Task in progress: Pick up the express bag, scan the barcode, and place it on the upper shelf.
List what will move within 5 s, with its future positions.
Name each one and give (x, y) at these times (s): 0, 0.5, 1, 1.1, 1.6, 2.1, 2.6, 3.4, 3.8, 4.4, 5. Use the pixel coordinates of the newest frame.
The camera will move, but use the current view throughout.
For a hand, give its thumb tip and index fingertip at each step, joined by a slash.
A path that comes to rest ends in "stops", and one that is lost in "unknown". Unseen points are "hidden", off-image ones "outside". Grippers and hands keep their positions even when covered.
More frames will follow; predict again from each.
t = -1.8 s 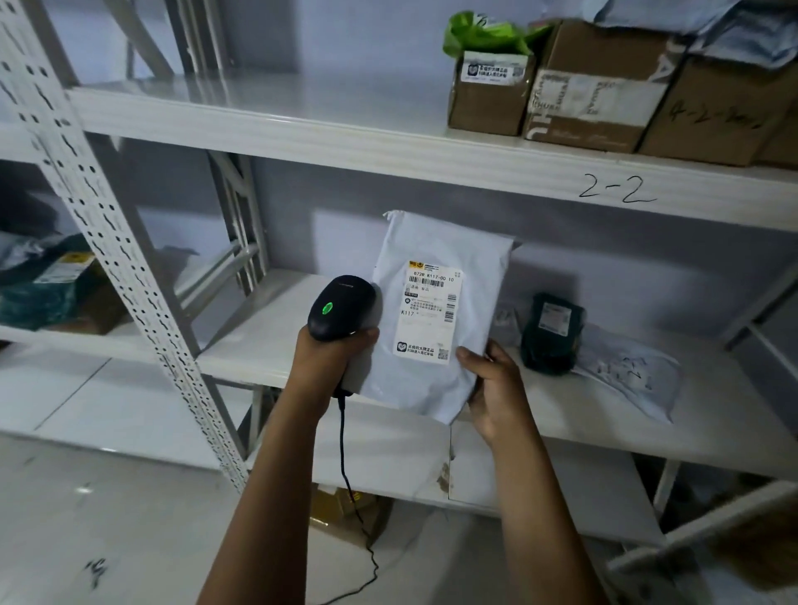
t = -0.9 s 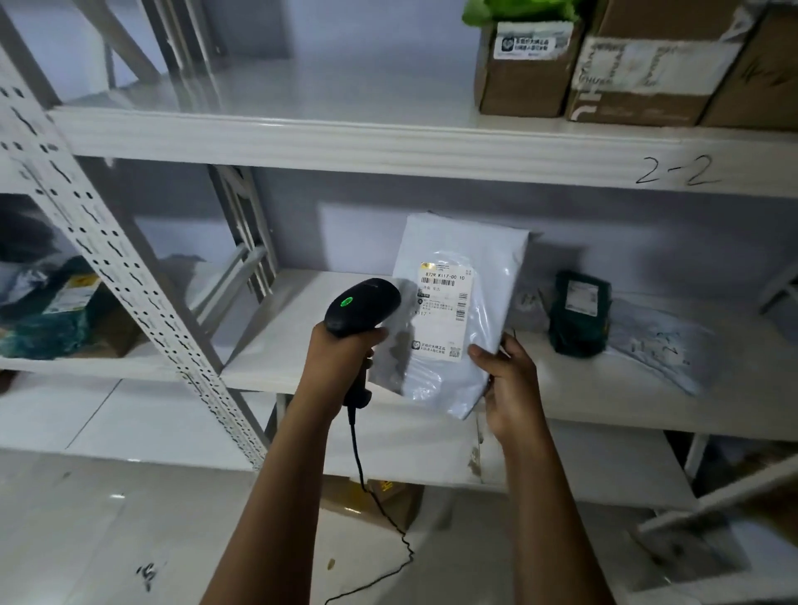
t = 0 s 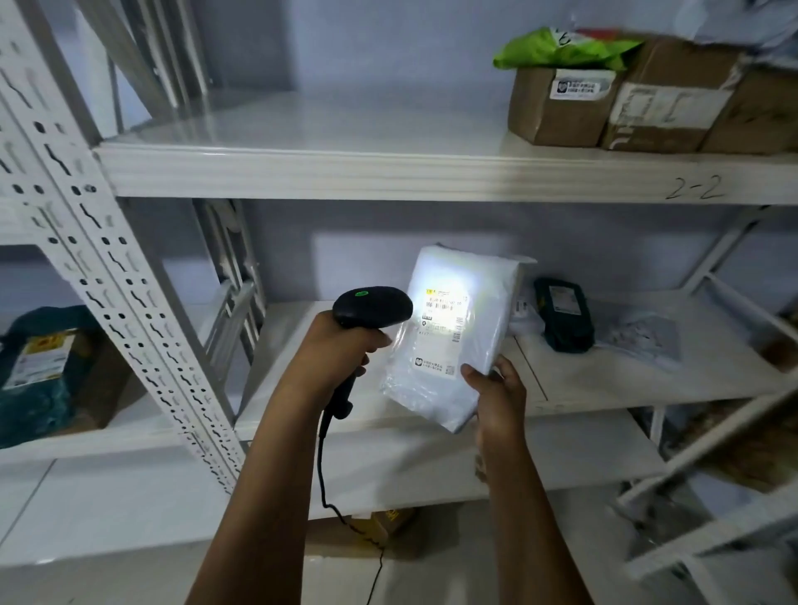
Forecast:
black corded barcode scanner: (365, 321) (368, 325) (371, 327) (378, 329) (424, 365) (413, 341) (366, 347) (387, 359) (393, 359) stops
large pale grey express bag: (449, 334) (458, 336) (462, 346) (469, 349) (493, 359) (487, 369) (464, 362) (456, 394) (459, 410) (475, 388) (580, 371)
left hand: (385, 337)/(379, 329) (385, 346)/(382, 337) (391, 346)/(386, 339) (395, 350)/(390, 341) (409, 398)/(416, 376) (429, 368)/(419, 354) (387, 359)/(378, 354) (410, 367)/(389, 366) (404, 385)/(385, 366) (433, 356)/(433, 375) (543, 369)/(539, 368)
right hand: (458, 371)/(476, 355) (466, 378)/(479, 364) (469, 389)/(484, 371) (475, 392)/(491, 373) (495, 402)/(511, 383) (494, 407)/(511, 387) (479, 402)/(486, 383) (469, 425)/(473, 414) (471, 442)/(475, 429) (489, 421)/(492, 407) (605, 411)/(601, 393)

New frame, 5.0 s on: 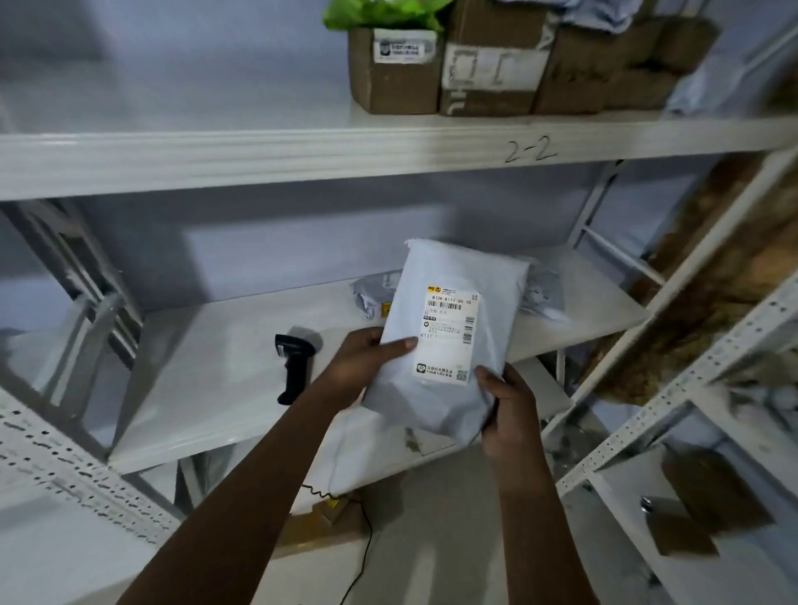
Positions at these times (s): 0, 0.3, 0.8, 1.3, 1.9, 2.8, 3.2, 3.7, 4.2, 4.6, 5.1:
large pale grey express bag: (449, 339) (537, 334) (652, 330) (682, 237) (706, 147) (760, 24) outside outside outside outside outside
left hand: (413, 344)/(413, 342) (515, 338)/(500, 333) (634, 334)/(625, 324) (666, 235)/(650, 232) (691, 155)/(678, 148) (738, 30)/(744, 39) outside outside outside (682, 2)/outside (659, 12)/outside
right hand: (471, 375)/(472, 357) (568, 376)/(569, 353) (688, 369)/(696, 349) (715, 264)/(712, 252) (740, 180)/(730, 165) (791, 22)/(790, 7) outside outside outside/(731, 5) outside/(691, 4) outside

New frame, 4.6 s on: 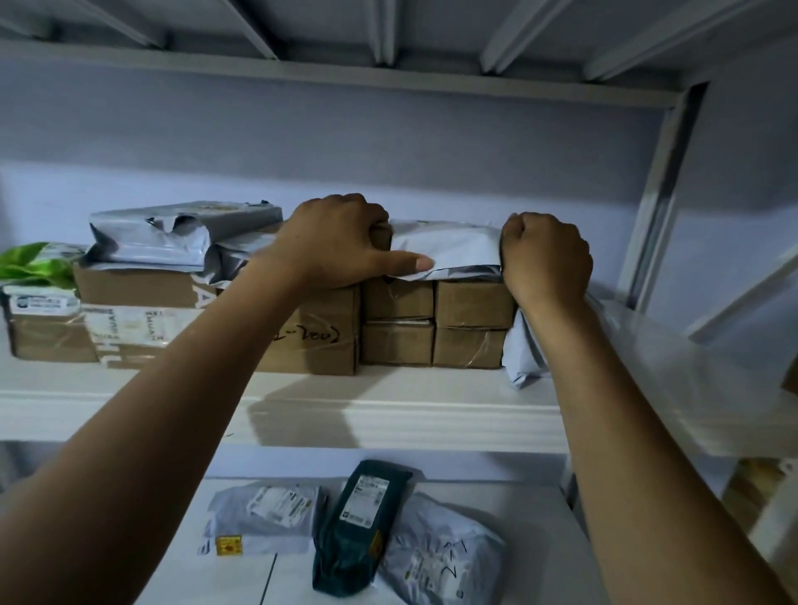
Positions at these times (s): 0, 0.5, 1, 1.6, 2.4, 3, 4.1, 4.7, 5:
black corded barcode scanner: (45, 596) (45, 596) (45, 596) (45, 596) (45, 596) (45, 596) (53, 592) (123, 546) (133, 533)
large pale grey express bag: (446, 250) (431, 248) (432, 249) (424, 245) (512, 250) stops
left hand: (426, 256)/(377, 237) (420, 263)/(386, 222) (421, 264)/(383, 229) (418, 256)/(401, 226) (305, 298)/(275, 343) outside outside/(26, 590) (130, 567)/(126, 567) (143, 548)/(136, 551)
right hand: (524, 213)/(512, 248) (446, 224)/(449, 239) (424, 258)/(440, 223) (420, 256)/(423, 221) (355, 276)/(339, 280) outside outside (170, 585)/(162, 587) (212, 522)/(203, 537)

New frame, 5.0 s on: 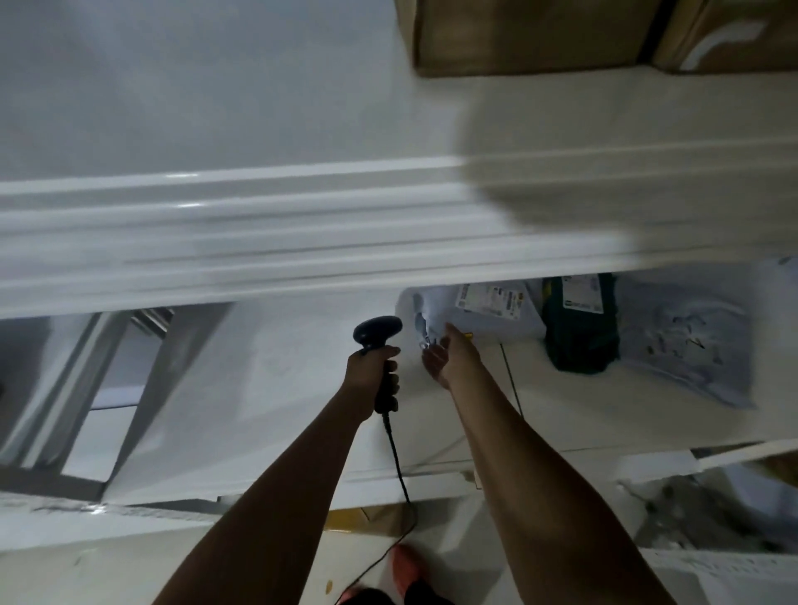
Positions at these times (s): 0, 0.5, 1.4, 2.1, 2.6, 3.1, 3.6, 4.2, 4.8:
black corded barcode scanner: (378, 344) (376, 330) (352, 384) (270, 505) (311, 584) outside outside outside outside
grey express bag with yellow stickers: (476, 313) (476, 326) (432, 420) (402, 472) (475, 481) (502, 470) (514, 481) (513, 475) (508, 455)
left hand: (399, 357)/(393, 360) (397, 341)/(395, 344) (406, 407)/(397, 404) (344, 546)/(344, 515) outside/(409, 584) outside outside outside outside
right hand: (441, 325)/(434, 339) (450, 349)/(453, 352) (475, 506)/(460, 469) outside/(471, 567) outside/(531, 558) outside/(584, 578) outside/(579, 574) (549, 604)/(573, 560) (556, 588)/(580, 540)

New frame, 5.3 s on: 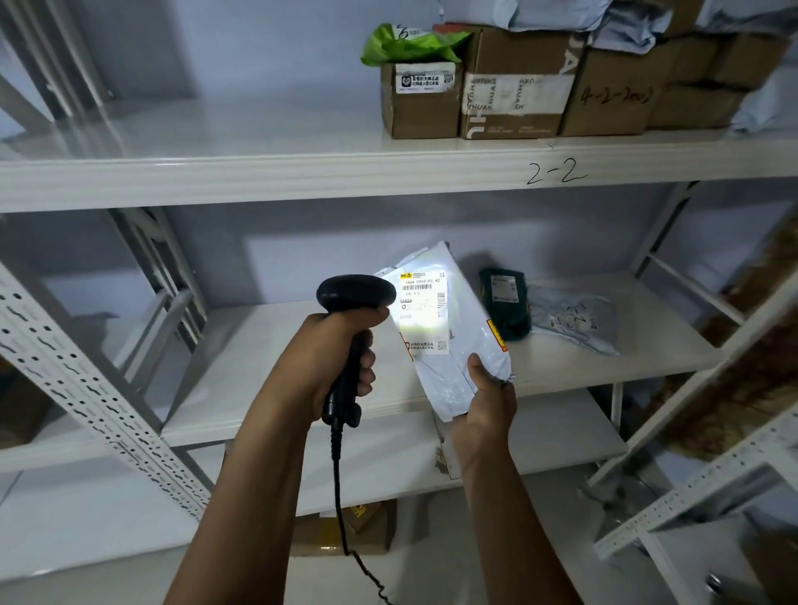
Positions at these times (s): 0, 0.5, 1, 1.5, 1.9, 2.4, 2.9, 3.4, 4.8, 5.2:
black corded barcode scanner: (354, 309) (353, 306) (354, 306) (350, 308) (349, 308) (342, 310) (330, 309) (312, 309) (315, 365) (315, 365)
grey express bag with yellow stickers: (445, 328) (445, 327) (443, 329) (440, 328) (440, 328) (437, 330) (423, 336) (391, 344) (413, 320) (494, 326)
left hand: (385, 311)/(372, 343) (385, 312)/(368, 339) (386, 313)/(370, 343) (383, 310)/(367, 343) (382, 313)/(364, 348) (375, 314)/(358, 346) (360, 314)/(353, 319) (334, 307)/(318, 316) (392, 316)/(385, 311) (469, 318)/(468, 313)
right hand: (464, 360)/(478, 352) (465, 360)/(479, 350) (460, 362)/(474, 352) (457, 362)/(472, 350) (455, 361)/(470, 350) (452, 362)/(465, 349) (443, 364)/(456, 357) (406, 369)/(417, 365) (431, 340)/(444, 343) (530, 362)/(539, 351)

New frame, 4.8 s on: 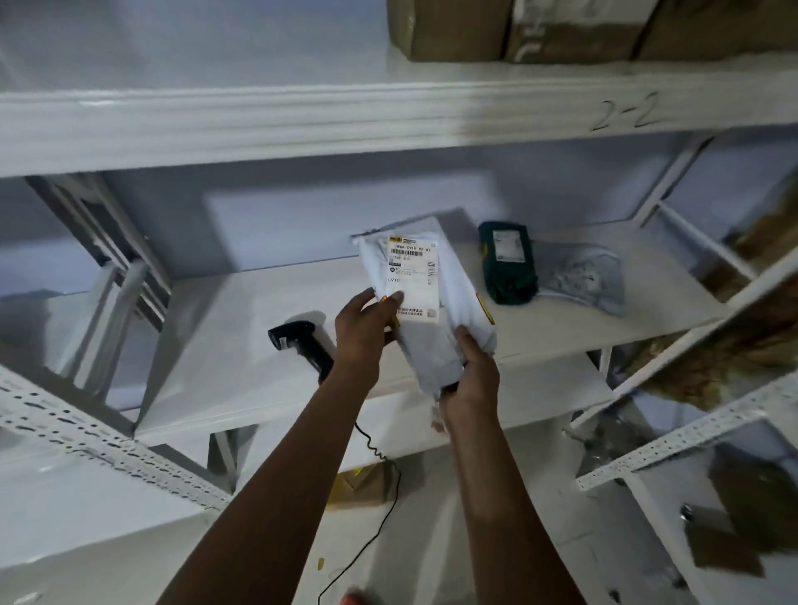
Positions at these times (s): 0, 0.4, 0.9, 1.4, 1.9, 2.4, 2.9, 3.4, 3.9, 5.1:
grey express bag with yellow stickers: (426, 302) (533, 314) (704, 353) (781, 326) outside outside outside outside outside outside
left hand: (402, 299)/(392, 293) (505, 308)/(501, 299) (690, 358)/(657, 310) (762, 328)/(728, 283) outside outside outside outside outside outside
right hand: (450, 327)/(460, 326) (575, 356)/(582, 341) (749, 406)/(762, 392) outside outside outside outside outside outside outside

